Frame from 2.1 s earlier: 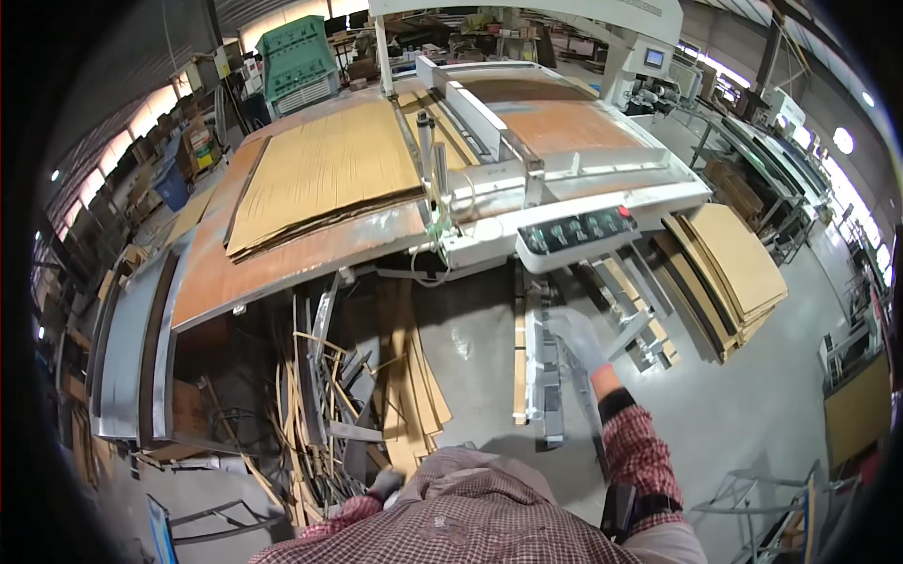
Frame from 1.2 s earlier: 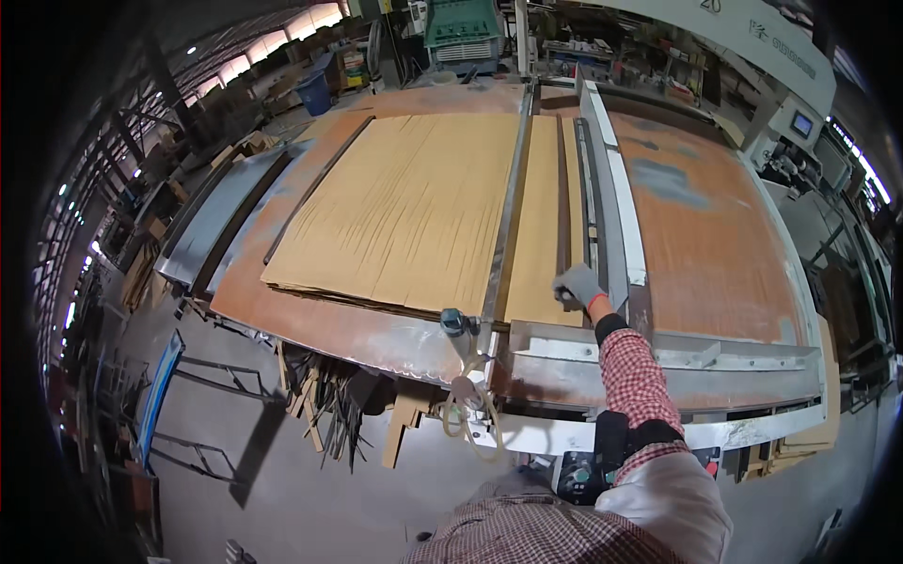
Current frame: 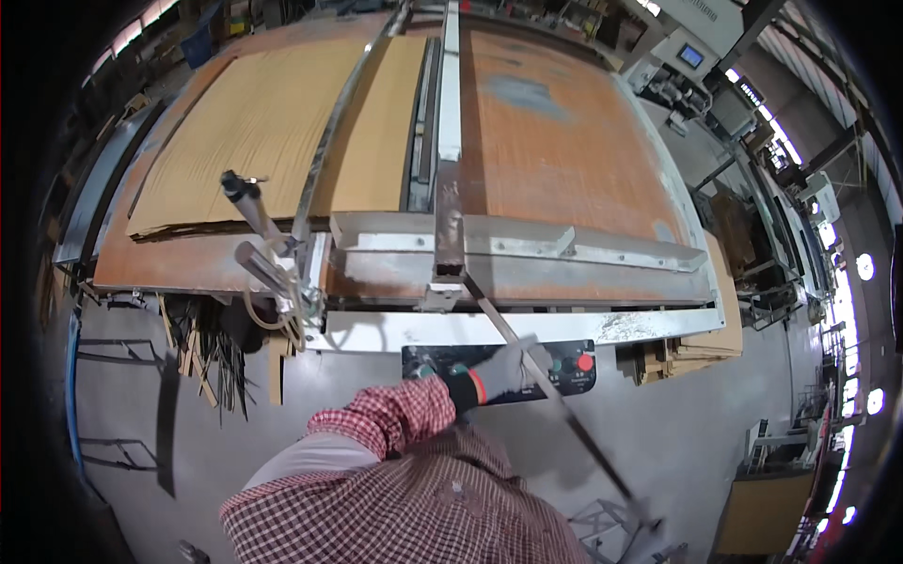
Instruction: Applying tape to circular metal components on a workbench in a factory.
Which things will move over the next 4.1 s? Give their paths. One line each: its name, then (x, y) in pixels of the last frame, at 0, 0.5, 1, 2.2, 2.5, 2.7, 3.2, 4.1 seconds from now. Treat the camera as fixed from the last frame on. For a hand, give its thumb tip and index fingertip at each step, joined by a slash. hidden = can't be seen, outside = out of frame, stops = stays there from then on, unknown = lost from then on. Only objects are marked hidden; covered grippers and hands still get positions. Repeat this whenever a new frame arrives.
long flat dark metal bar: (557, 402) (514, 276) hidden hidden hidden hidden hidden hidden
blue-topped metal stand: (72, 395) (72, 395) (72, 395) hidden (83, 453) (81, 447) hidden hidden
left hand: (535, 335)/(526, 351) (448, 359)/(463, 366) (339, 483)/(328, 473) outside (146, 539)/(148, 539) unknown
right hand: (651, 521)/(652, 525) (621, 298)/(627, 293) (508, 249)/(517, 252) (120, 479)/(122, 480) (94, 450)/(97, 450) (88, 443)/(90, 443) (69, 382)/(70, 385) (53, 322)/(54, 323)

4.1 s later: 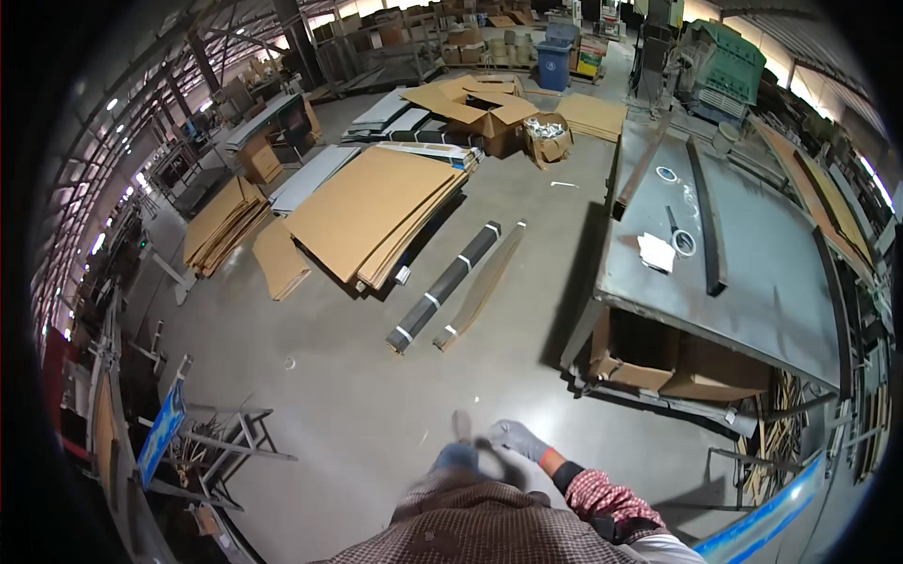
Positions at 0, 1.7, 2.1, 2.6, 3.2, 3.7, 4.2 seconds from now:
stack of white tape rolls: hidden hidden (499, 80) (505, 92) (508, 104) (511, 101) (495, 63)
left hand: (398, 507)/(394, 511) (501, 86)/(503, 88) (496, 112)/(494, 116) (496, 94)/(499, 98) stops
right hand: (493, 439)/(494, 441) (563, 133)/(564, 131) (516, 93)/(516, 95) (503, 98)/(504, 100) (511, 111)/(512, 113) (512, 107)/(513, 108) (497, 69)/(495, 68)

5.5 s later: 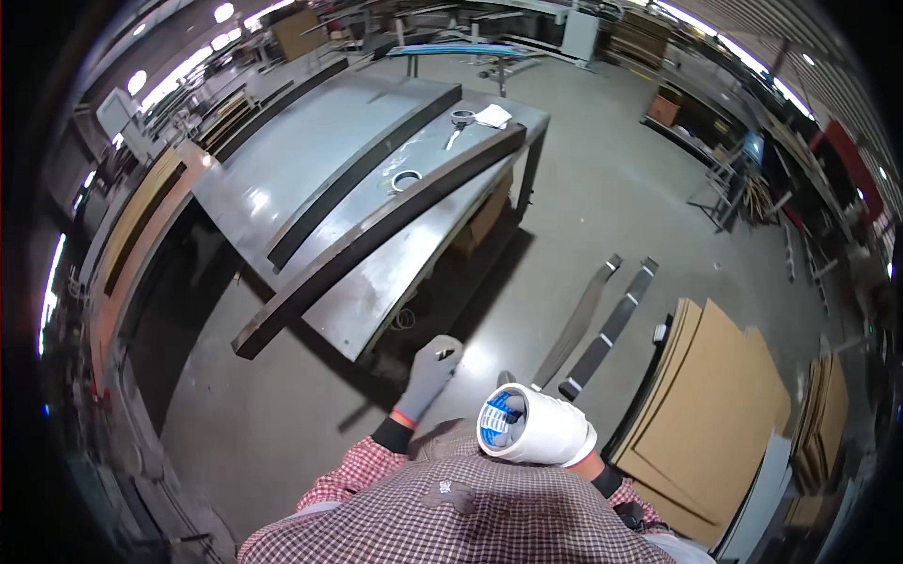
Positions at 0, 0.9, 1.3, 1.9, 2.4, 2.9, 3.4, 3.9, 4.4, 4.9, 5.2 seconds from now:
stack of white tape rolls: (536, 427) (475, 147) (479, 155) (473, 121) (468, 135) stops
white tape roll: hidden hidden hidden hidden hidden hidden (450, 131) (432, 140) (465, 135) (468, 123) (468, 123)
white tape roll: hidden hidden hidden hidden hidden hidden (473, 115) (466, 133) (480, 98) (477, 100) (475, 109)
white tape roll: hidden hidden hidden hidden hidden hidden (482, 124) (472, 136) (488, 104) (489, 116) (486, 123)
left hand: (460, 357)/(458, 353) (446, 283)/(429, 278) (437, 214)/(422, 210) (490, 114)/(453, 108) (472, 136)/(442, 132) (478, 120)/(461, 113) (451, 137)/(448, 141) (439, 143)/(436, 148) (474, 143)/(473, 144) (475, 110)/(469, 110) (468, 120)/(464, 120)
right hand: (495, 436)/(507, 404) (486, 150)/(487, 152) (486, 149)/(489, 150) (471, 130)/(454, 131) (494, 114)/(470, 110) (468, 111)/(457, 99) (474, 117)/(459, 114) (463, 133)/(451, 139) (478, 115)/(464, 116) (476, 112)/(464, 116) (475, 121)/(469, 126)

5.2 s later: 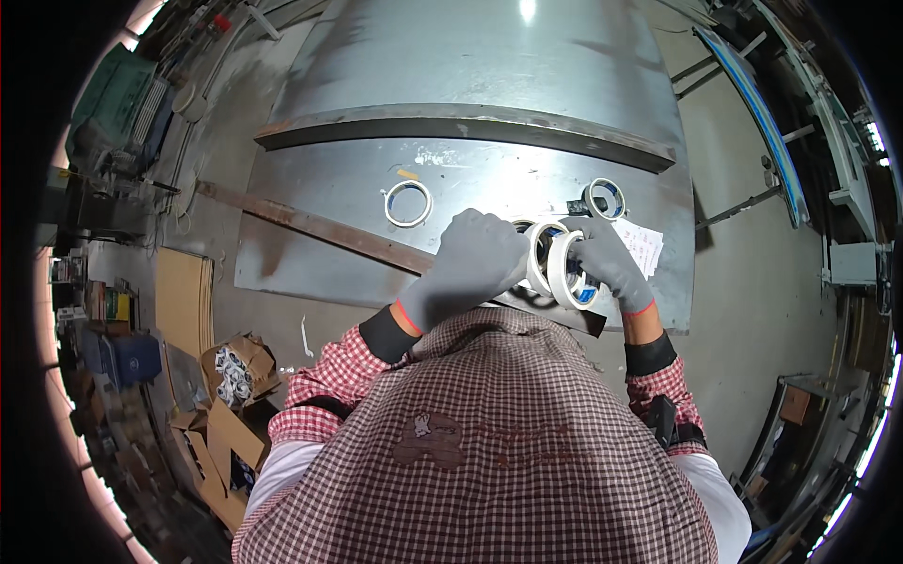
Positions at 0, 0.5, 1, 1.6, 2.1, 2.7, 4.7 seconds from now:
white tape roll: (547, 258) (538, 248) (529, 215) (490, 216) (456, 229) stops
white tape roll: (573, 271) (579, 263) (554, 247) (565, 229) (555, 219) (545, 231) (481, 205)
flat metal knife with black grip: (567, 207) (567, 207) (567, 207) hidden hidden hidden (561, 151)
left hand: (516, 256)/(514, 249) (502, 214)/(501, 218) (525, 243)/(529, 235) (451, 200)/(476, 194) (461, 237)/(457, 233) (527, 248)/(535, 240) (493, 246)/(496, 230)
right hand: (564, 251)/(554, 241) (549, 263)/(530, 248) (518, 266)/(511, 240) (592, 216)/(576, 209) (589, 227)/(577, 198) (587, 221)/(570, 208) (539, 184)/(529, 178)

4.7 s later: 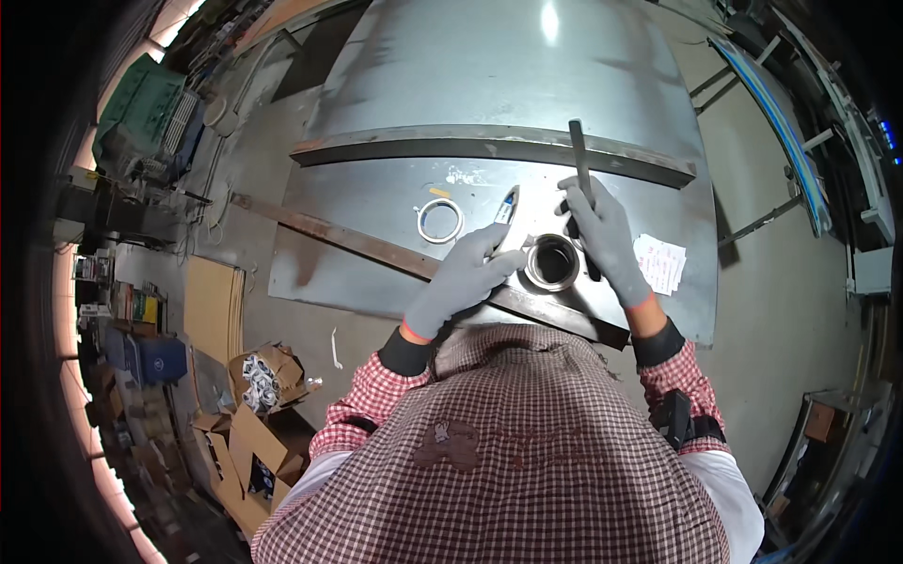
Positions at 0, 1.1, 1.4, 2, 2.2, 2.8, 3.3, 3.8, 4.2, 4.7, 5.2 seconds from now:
white tape roll: (508, 221) (497, 235) (488, 227) (485, 225) (501, 236) (498, 236) (497, 232) (489, 229) (488, 222) (487, 234) (481, 229)
flat metal knife with black grip: (583, 169) (523, 237) (559, 215) (498, 221) (534, 195) (523, 228) (503, 251) (534, 217) (507, 251) (543, 232) (538, 211)
left hand: (519, 260)/(522, 245) (514, 257)/(504, 250) (513, 257)/(510, 244) (510, 273)/(505, 274) (515, 269)/(513, 262) (507, 262)/(507, 250) (511, 261)/(504, 261) (516, 258)/(506, 237) (506, 250)/(501, 245) (504, 255)/(498, 235) (507, 268)/(504, 249)
right hand: (562, 201)/(553, 196) (555, 261)/(555, 252) (558, 249)/(556, 231) (524, 248)/(519, 220) (537, 228)/(539, 205) (542, 262)/(540, 249) (537, 269)/(539, 263) (537, 258)/(538, 253) (539, 277)/(538, 268) (545, 251)/(543, 240) (525, 250)/(536, 195)

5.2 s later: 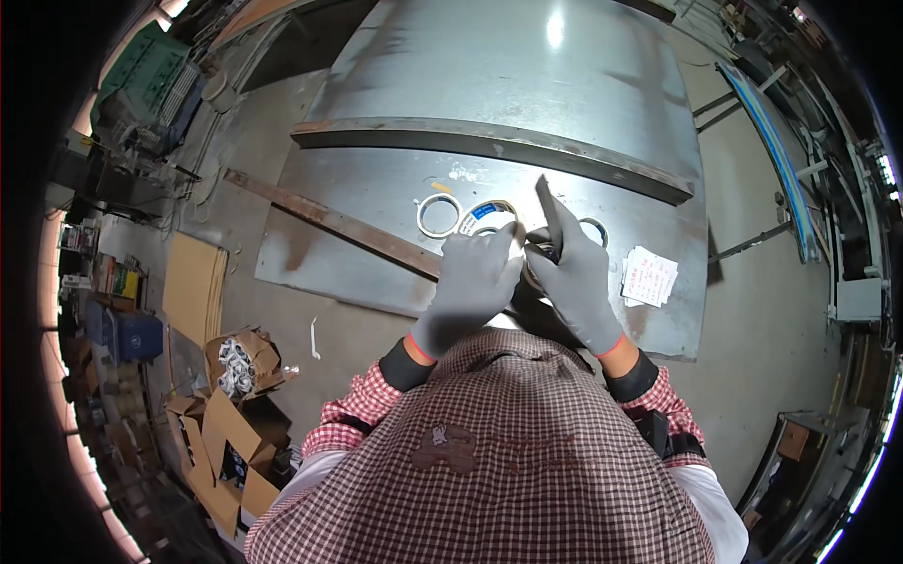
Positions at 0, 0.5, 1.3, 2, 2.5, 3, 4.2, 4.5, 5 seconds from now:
white tape roll: (490, 227) (488, 237) (507, 281) (479, 226) (479, 222) (488, 223) (482, 226) (488, 233) (490, 218)
flat metal knife with black grip: (550, 214) (592, 199) (577, 249) (503, 267) (512, 253) (532, 225) (509, 218) (601, 169) (491, 225)
left hand: (513, 268)/(511, 249) (510, 270)/(509, 244) (493, 298)/(505, 274) (494, 271)/(500, 222) (507, 259)/(488, 218) (516, 256)/(503, 218) (516, 263)/(510, 252) (514, 262)/(509, 229) (510, 271)/(503, 275)
right hand: (532, 251)/(548, 199) (573, 223)/(573, 186) (550, 288)/(551, 261) (540, 286)/(523, 264) (537, 268)/(537, 256) (552, 259)/(540, 248) (530, 249)/(531, 191) (574, 213)/(575, 175) (523, 249)/(515, 199)

